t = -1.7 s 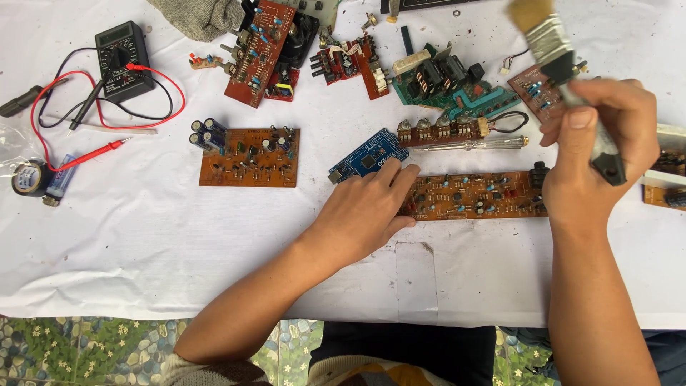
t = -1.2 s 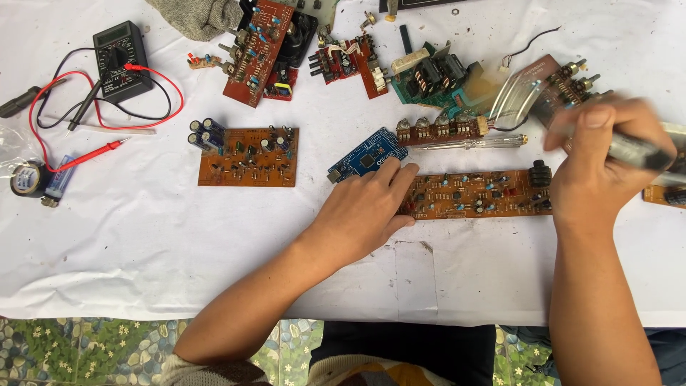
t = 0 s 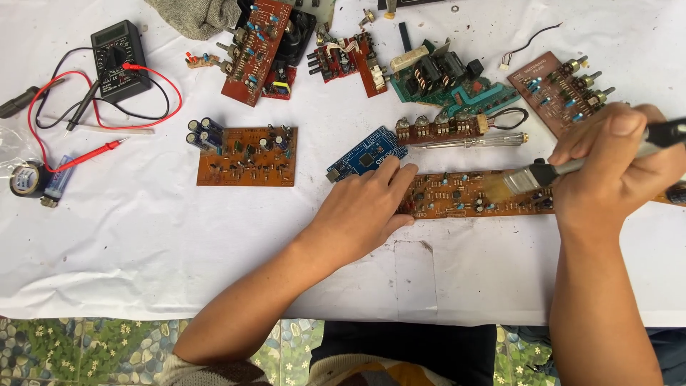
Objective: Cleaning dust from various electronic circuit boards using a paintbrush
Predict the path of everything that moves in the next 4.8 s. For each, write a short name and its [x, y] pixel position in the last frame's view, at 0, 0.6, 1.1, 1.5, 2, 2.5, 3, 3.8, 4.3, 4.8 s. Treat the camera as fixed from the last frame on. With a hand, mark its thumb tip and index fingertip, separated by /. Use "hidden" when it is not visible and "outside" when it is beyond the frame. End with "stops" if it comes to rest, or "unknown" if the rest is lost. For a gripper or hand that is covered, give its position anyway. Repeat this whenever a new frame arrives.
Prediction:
paintbrush with gray and black handle: [579, 164] [588, 108] [597, 96] [603, 94] [610, 96] [580, 140] [599, 103] [578, 146] [574, 134] [582, 127]
right hand: [630, 111]/[596, 138] [634, 101]/[616, 97] [651, 106]/[626, 98] [643, 109]/[614, 94] [666, 114]/[630, 110] [658, 112]/[612, 130] [658, 108]/[621, 106] [637, 111]/[617, 121] [620, 107]/[612, 111] [651, 105]/[607, 120]

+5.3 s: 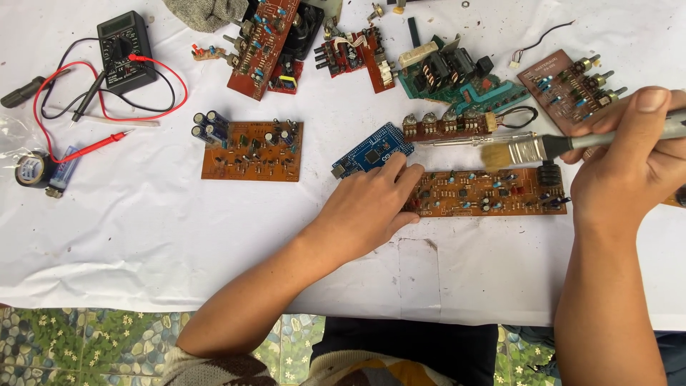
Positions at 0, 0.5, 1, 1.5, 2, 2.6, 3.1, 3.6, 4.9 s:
paintbrush with gray and black handle: [595, 139] [607, 107] [575, 134] [589, 146] [591, 139] [591, 145] [590, 139] stops
right hand: [658, 96]/[621, 120] [664, 110]/[632, 108] [626, 111]/[615, 110] [657, 107]/[614, 132] stops

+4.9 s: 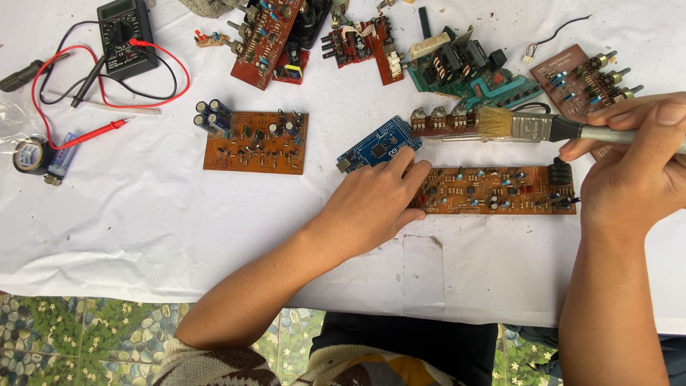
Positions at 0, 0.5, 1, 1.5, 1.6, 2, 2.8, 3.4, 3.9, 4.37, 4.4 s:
paintbrush with gray and black handle: [602, 133] [601, 139] [604, 111] [626, 87] [627, 86] [635, 84] [653, 87] [612, 93] [583, 109] [554, 138] [537, 138]
left hand: [418, 210]/[419, 163] [418, 208]/[420, 162] [421, 213]/[426, 165] [422, 210]/[427, 161] [423, 211]/[426, 162] [430, 220]/[430, 171] [435, 221]/[437, 170] [420, 208]/[426, 159] [420, 206]/[424, 155] stops
right hand: [676, 107]/[628, 128] [673, 110]/[649, 119] [609, 103]/[619, 100] [626, 98]/[644, 77] [623, 97]/[644, 78] [624, 107]/[646, 79] [642, 102]/[670, 75] [611, 85]/[639, 69] [604, 90]/[630, 65] [545, 119]/[555, 101] [529, 128]/[537, 106]

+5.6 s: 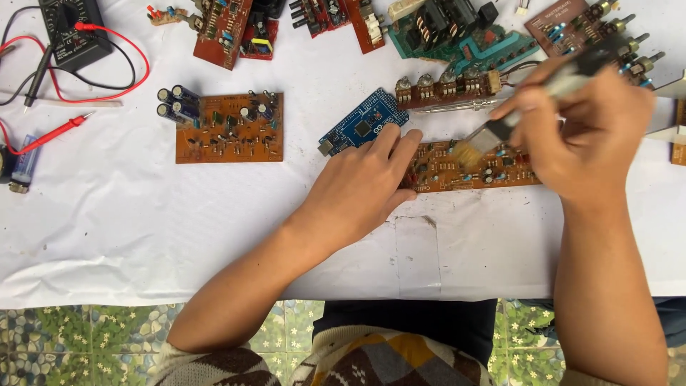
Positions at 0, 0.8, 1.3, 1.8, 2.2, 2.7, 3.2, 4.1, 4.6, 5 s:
paintbrush with gray and black handle: [527, 110] [579, 107] [577, 103] [566, 106] [522, 114] [564, 96] [583, 101] [649, 77] [667, 85] [647, 76]
right hand: [518, 93]/[535, 105] [615, 74]/[605, 70] [582, 84]/[575, 83] [553, 85]/[556, 92] [499, 92]/[500, 97] [552, 68]/[548, 69] [571, 56]/[575, 82] [677, 16]/outside outside [670, 6]/outside

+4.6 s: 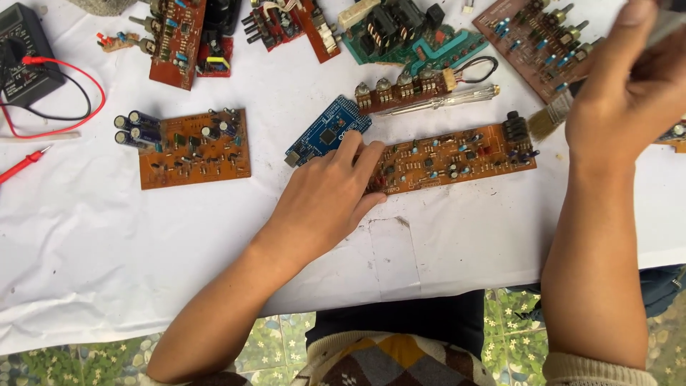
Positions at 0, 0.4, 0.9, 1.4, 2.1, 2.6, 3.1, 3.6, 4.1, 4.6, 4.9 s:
paintbrush with gray and black handle: [600, 75] [583, 68] [551, 89] [545, 100] [544, 85] [565, 88] [569, 94] [549, 73] [590, 92] [580, 91] [548, 82]
right hand: [623, 10]/outside [593, 3]/outside [560, 31]/[550, 39] [510, 78]/[543, 97] [523, 46]/[524, 58] [586, 68]/[574, 25] [587, 86]/[586, 36] [625, 33]/[589, 32] [629, 31]/[613, 43] [574, 35]/[580, 38] [517, 42]/[517, 43]

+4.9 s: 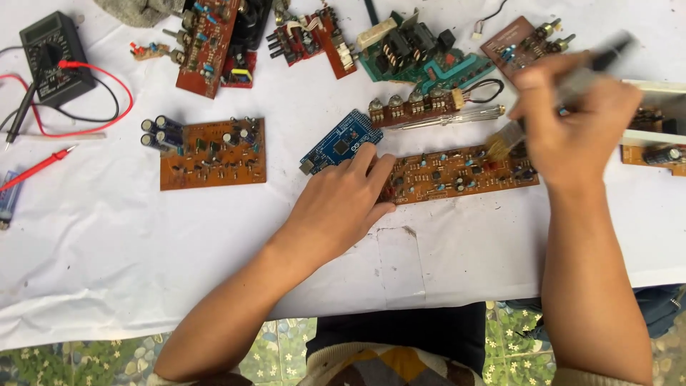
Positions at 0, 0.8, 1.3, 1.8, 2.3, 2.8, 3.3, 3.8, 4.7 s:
paintbrush with gray and black handle: [552, 105] [569, 114] [580, 115] [573, 112] [579, 101] [569, 116] [573, 118] [564, 112] [572, 124]
right hand: [524, 68]/[524, 69] [580, 60]/[571, 66] [590, 61]/[577, 67] [579, 60]/[572, 64] [591, 56]/[572, 59] [583, 59]/[567, 72] [592, 63]/[582, 66] [575, 64]/[593, 48] [606, 75]/[579, 64]

